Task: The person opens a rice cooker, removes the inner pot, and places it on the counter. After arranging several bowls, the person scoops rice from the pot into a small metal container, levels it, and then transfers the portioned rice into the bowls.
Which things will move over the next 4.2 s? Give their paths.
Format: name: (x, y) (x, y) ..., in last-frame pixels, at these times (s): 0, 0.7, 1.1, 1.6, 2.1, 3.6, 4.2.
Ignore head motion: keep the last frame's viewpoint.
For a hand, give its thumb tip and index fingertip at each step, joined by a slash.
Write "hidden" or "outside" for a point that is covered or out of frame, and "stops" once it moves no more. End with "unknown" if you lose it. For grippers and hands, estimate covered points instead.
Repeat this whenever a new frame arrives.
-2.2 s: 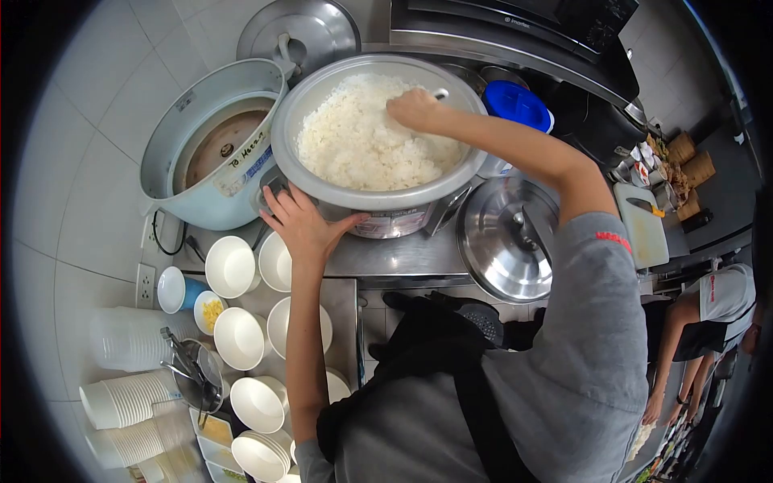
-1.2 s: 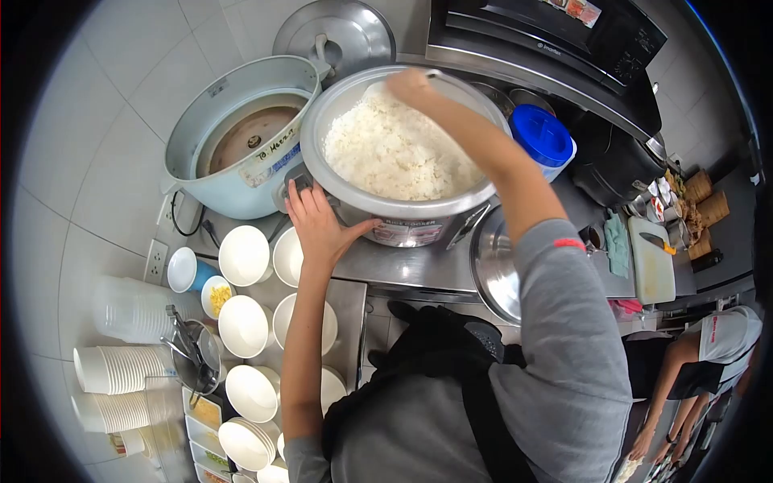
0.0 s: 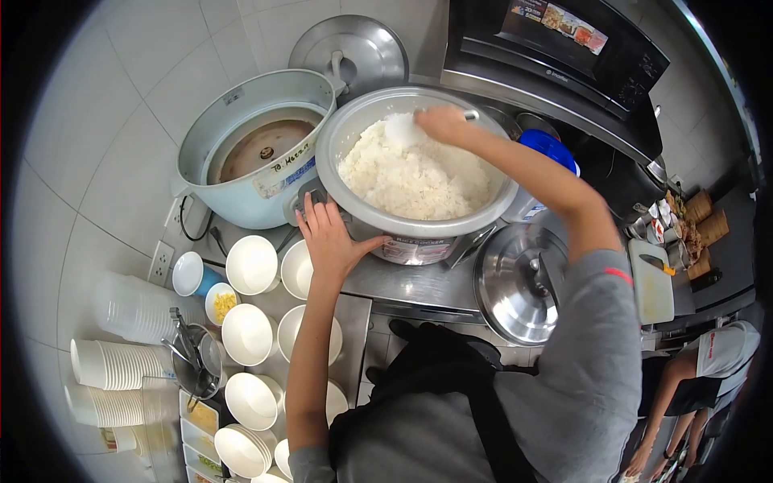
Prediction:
white plastic rice paddle: (415, 126) (443, 115) (470, 154) (452, 141) (455, 180) (399, 180) (415, 164)
small round metal rice mold cup: hidden hidden hidden hidden hidden (214, 353) (198, 361)
left hand: (386, 240)/(333, 201) (387, 239)/(335, 204) (386, 239)/(332, 196) (387, 240)/(336, 206) (387, 237)/(332, 203) (203, 355)/(203, 338) (185, 357)/(181, 352)
right hand: (423, 128)/(423, 127) (450, 123)/(449, 119) (473, 157)/(473, 155) (452, 152)/(453, 151) (455, 186)/(455, 185) (404, 169)/(415, 161) (429, 152)/(441, 150)

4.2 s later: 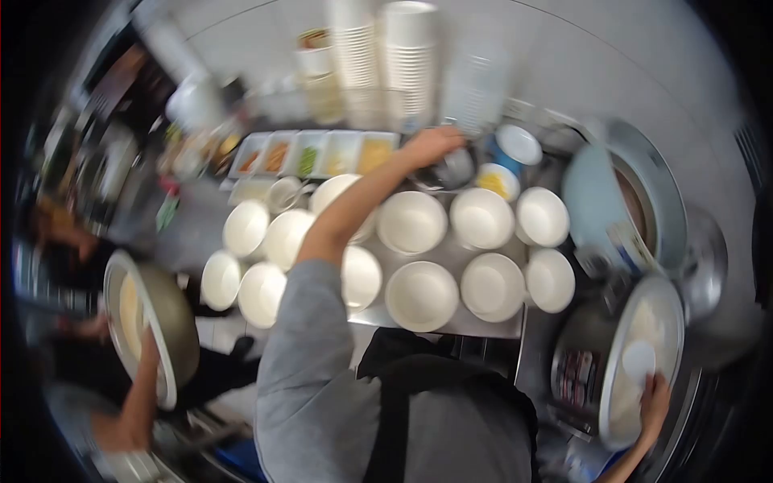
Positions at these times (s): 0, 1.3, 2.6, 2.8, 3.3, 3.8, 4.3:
white plastic rice paddle: (641, 366) (631, 354) (633, 353) (632, 351) (653, 369) (680, 353) (630, 372)
small round metal rice mold cup: (449, 164) (434, 141) (515, 354) (520, 348) (603, 351) (666, 349) (650, 337)
flat metal disc insert of the mold: hidden hidden hidden (522, 351) (603, 354) hidden hidden
left hand: (450, 149)/(456, 145) (408, 129)/(423, 116) (508, 339)/(531, 337) (520, 339)/(538, 323) (602, 306)/(616, 330) (675, 331)/(676, 327) (647, 322)/(654, 315)
right hand: (651, 377)/(650, 384) (639, 369)/(633, 360) (635, 358)/(635, 360) (631, 357)/(629, 359) (655, 376)/(647, 379) (672, 373)/(673, 367) (633, 383)/(629, 385)

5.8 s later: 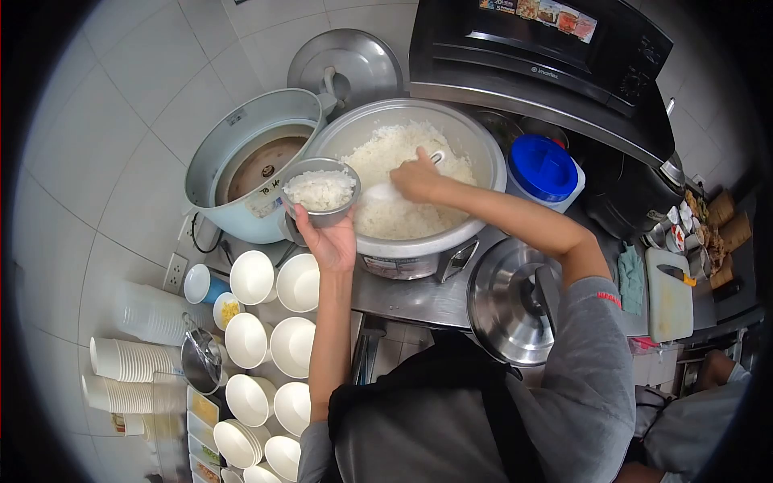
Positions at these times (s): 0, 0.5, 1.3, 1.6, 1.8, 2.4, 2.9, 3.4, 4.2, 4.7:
white plastic rice paddle: (391, 188) (415, 188) (378, 170) (404, 147) (376, 179) (379, 174) (369, 177) (374, 166) (252, 247) (211, 417)
small round metal rice mold cup: (321, 193) (313, 197) (360, 189) (349, 189) (352, 191) (355, 188) (345, 191) (324, 185) (255, 256) (213, 419)
left hand: (293, 206)/(302, 178) (284, 209)/(294, 183) (334, 179)/(327, 165) (324, 185)/(320, 171) (324, 174)/(334, 167) (323, 173)/(344, 164) (302, 178)/(350, 170) (335, 184)/(289, 167) (199, 267)/(241, 226) (190, 442)/(196, 397)
right hand: (405, 183)/(405, 187) (411, 180)/(418, 183) (424, 196)/(404, 172) (436, 181)/(423, 162) (419, 207)/(401, 184) (408, 195)/(388, 171) (409, 190)/(385, 169) (386, 167)/(366, 158) (282, 243)/(257, 236) (215, 397)/(197, 412)

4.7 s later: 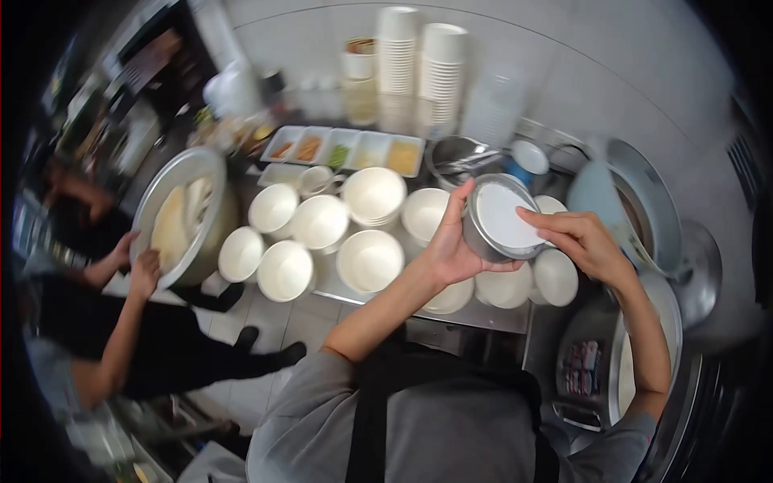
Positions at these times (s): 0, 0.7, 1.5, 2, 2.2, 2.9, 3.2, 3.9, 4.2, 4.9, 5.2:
white plastic rice paddle: (512, 220) (300, 210) (301, 164) (261, 185) (253, 208) (256, 174) (235, 133) (672, 299) (640, 323) (670, 351) (682, 361)
small round metal rice mold cup: (502, 219) (272, 216) (275, 208) (217, 228) (212, 284) (215, 275) (249, 208) (597, 268) (624, 311) (649, 330) (656, 338)
flat metal disc insert of the mold: hidden hidden (276, 206) (265, 211) (269, 213) (273, 198) (247, 186) (594, 274) (620, 314) hidden hidden
left hand: (466, 178)/(517, 197) (259, 226)/(244, 210) (292, 212)/(272, 208) (221, 229)/(209, 232) (202, 303)/(204, 292) (205, 291)/(204, 283) (220, 224)/(237, 207) (583, 229)/(610, 253) (623, 277)/(631, 301) (666, 301)/(660, 314) (669, 305)/(666, 322)
right hand: (543, 235)/(524, 207) (301, 210)/(292, 209) (295, 160)/(291, 154) (268, 207)/(274, 200) (275, 225)/(270, 213) (266, 203)/(266, 189) (252, 175)/(254, 156) (679, 313)/(679, 308) (643, 336)/(641, 337) (668, 363)/(662, 371) (677, 380)/(677, 379)

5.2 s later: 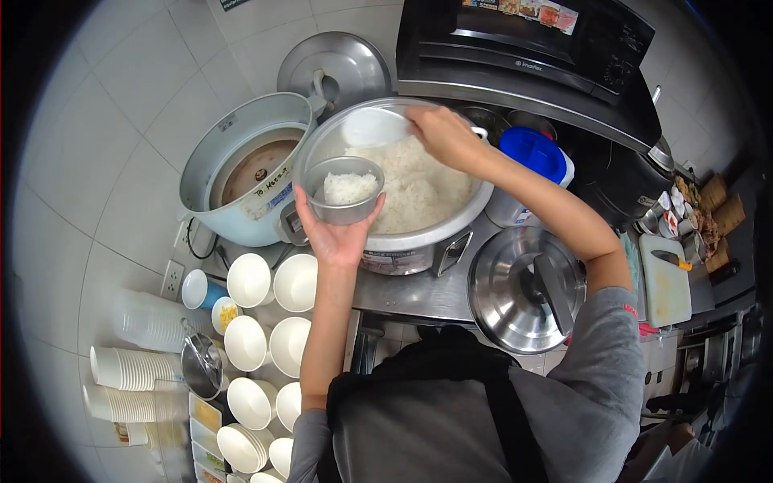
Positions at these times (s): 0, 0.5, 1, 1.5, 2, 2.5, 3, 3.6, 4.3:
white plastic rice paddle: (389, 127) (420, 204) (385, 139) (451, 160) (433, 201) (369, 150) (359, 159) (393, 209) (362, 150)
small round metal rice mold cup: (344, 191) (340, 193) (361, 188) (344, 189) (339, 191) (350, 172) (329, 180) (314, 193) (341, 179)
left hand: (294, 187)/(331, 166) (291, 190)/(330, 171) (317, 172)/(342, 159) (302, 180)/(331, 164) (293, 187)/(327, 167) (310, 157)/(338, 148) (292, 177)/(317, 157) (272, 184)/(299, 170) (306, 167)/(329, 153)
right hand: (415, 132)/(414, 130) (428, 198)/(429, 196) (407, 141)/(406, 143) (471, 152)/(462, 151) (440, 198)/(443, 200) (404, 173)/(383, 151) (398, 183)/(374, 158) (405, 203)/(409, 205) (409, 168)/(376, 138)

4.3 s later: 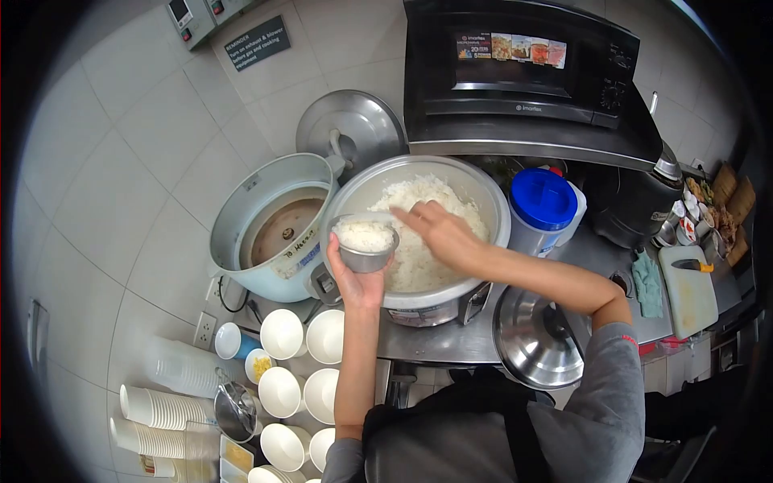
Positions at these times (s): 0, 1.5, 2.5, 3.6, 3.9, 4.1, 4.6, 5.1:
white plastic rice paddle: (382, 217) (390, 239) (389, 233) (369, 232) (304, 258) (217, 305) (198, 477) outside
small round metal rice mold cup: (365, 244) (373, 251) (379, 247) (351, 236) (293, 267) (215, 377) outside outside
left hand: (332, 236)/(352, 220) (346, 235)/(361, 226) (346, 228)/(378, 222) (336, 241)/(312, 214) (280, 277)/(264, 246) (196, 412)/(193, 360) outside outside
right hand: (426, 230)/(393, 205) (402, 246)/(387, 243) (408, 242)/(388, 233) (384, 241)/(368, 232) (328, 265)/(311, 251) (217, 308)/(211, 293) (194, 482)/(185, 481) outside

